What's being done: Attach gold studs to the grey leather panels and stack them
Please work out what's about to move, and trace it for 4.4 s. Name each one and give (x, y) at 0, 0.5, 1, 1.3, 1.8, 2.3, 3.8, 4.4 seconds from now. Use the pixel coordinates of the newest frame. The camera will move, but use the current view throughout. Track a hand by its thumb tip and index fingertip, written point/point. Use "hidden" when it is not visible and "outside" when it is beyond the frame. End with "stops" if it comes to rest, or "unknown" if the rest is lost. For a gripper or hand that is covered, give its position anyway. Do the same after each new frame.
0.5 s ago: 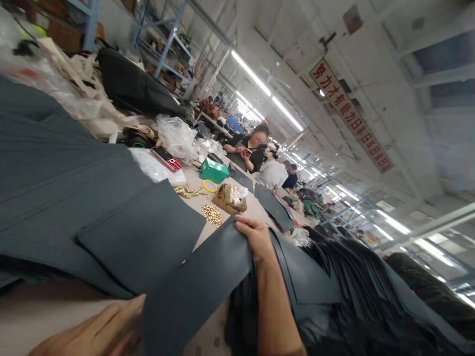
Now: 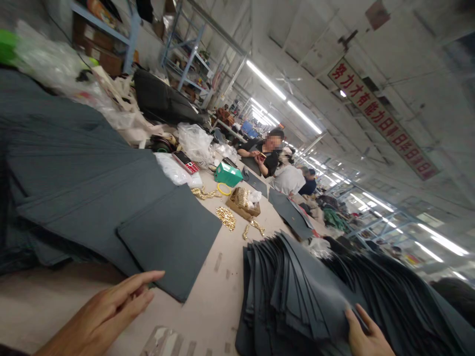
grey leather panel: (327, 292) (282, 260) hidden hidden hidden hidden hidden hidden
handful of gold studs: hidden (131, 314) (128, 291) (143, 293) (135, 306) (130, 314) (130, 296) (132, 306)
left hand: (151, 286)/(160, 275) (146, 265)/(173, 257) (116, 240)/(152, 240) (144, 300)/(156, 288) (139, 305)/(156, 300) (139, 308)/(157, 310) (131, 299)/(147, 294) (135, 304)/(157, 300)
right hand: (347, 299)/(351, 298) (201, 316)/(199, 302) (122, 316)/(132, 304) (144, 304)/(140, 295) (143, 309)/(129, 307) (135, 314)/(127, 316) (160, 269)/(161, 268) (138, 305)/(120, 308)

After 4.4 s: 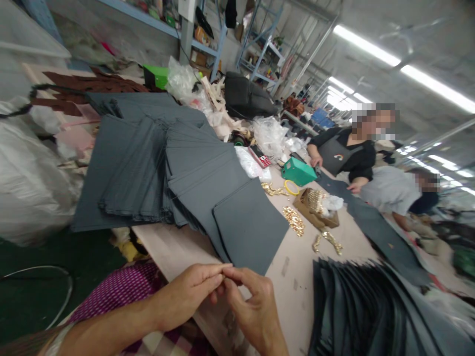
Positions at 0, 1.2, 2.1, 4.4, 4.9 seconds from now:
grey leather panel: (251, 223) (248, 223) (245, 266) hidden hidden
handful of gold studs: (223, 278) (213, 260) hidden hidden hidden
left hand: (227, 278)/(240, 282) (219, 265)/(226, 253) (245, 259)/(241, 261) unknown
right hand: (228, 279)/(217, 275) (247, 249)/(246, 244) (244, 252)/(243, 254) unknown

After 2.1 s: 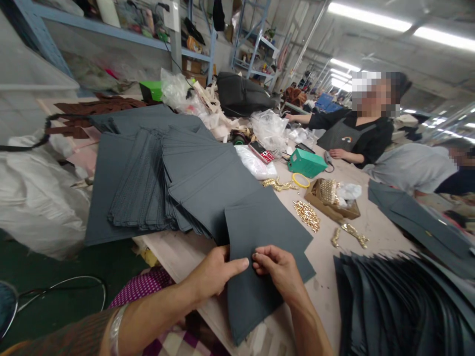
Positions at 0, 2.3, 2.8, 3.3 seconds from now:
grey leather panel: (254, 269) hidden hidden (265, 263)

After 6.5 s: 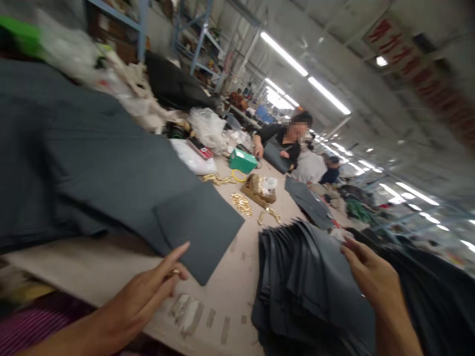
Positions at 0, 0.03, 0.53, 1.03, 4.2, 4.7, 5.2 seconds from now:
grey leather panel: (341, 277) (341, 277) (277, 231) hidden hidden hidden hidden
grey leather panel: (200, 227) (200, 227) (200, 227) (200, 227) (190, 245) (190, 242) (187, 235)
handful of gold studs: (179, 272) (179, 272) (157, 276) (160, 262) hidden hidden hidden
right hand: (339, 253)/(339, 243) (324, 250)/(325, 240) (169, 273)/(150, 275) (169, 259)/(164, 264) unknown

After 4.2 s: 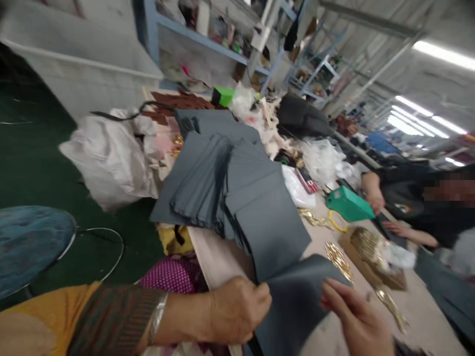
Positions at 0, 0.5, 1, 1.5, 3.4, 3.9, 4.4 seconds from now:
grey leather panel: (295, 297) (298, 294) (295, 282) (296, 303) hidden hidden hidden
handful of gold studs: hidden hidden hidden hidden hidden (300, 345) (285, 320)
left hand: (259, 332)/(263, 314) (258, 328)/(267, 312) (259, 325)/(265, 315) (255, 315)/(267, 316) unknown

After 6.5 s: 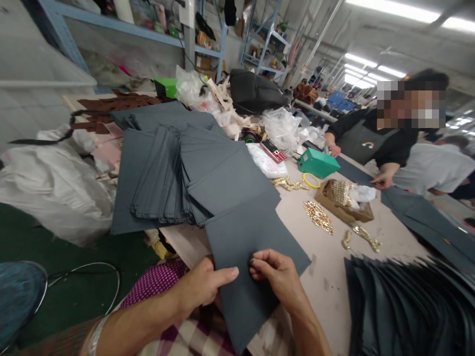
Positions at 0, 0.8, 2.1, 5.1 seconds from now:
grey leather panel: (249, 267) (280, 270) (281, 265) outside
left hand: (241, 268)/(238, 274) (234, 288)/(261, 262) (239, 293)/(257, 274) (264, 291)/(275, 252)
right hand: (252, 259)/(252, 261) (285, 247)/(277, 250) (312, 232)/(311, 233) (310, 319)/(311, 301)

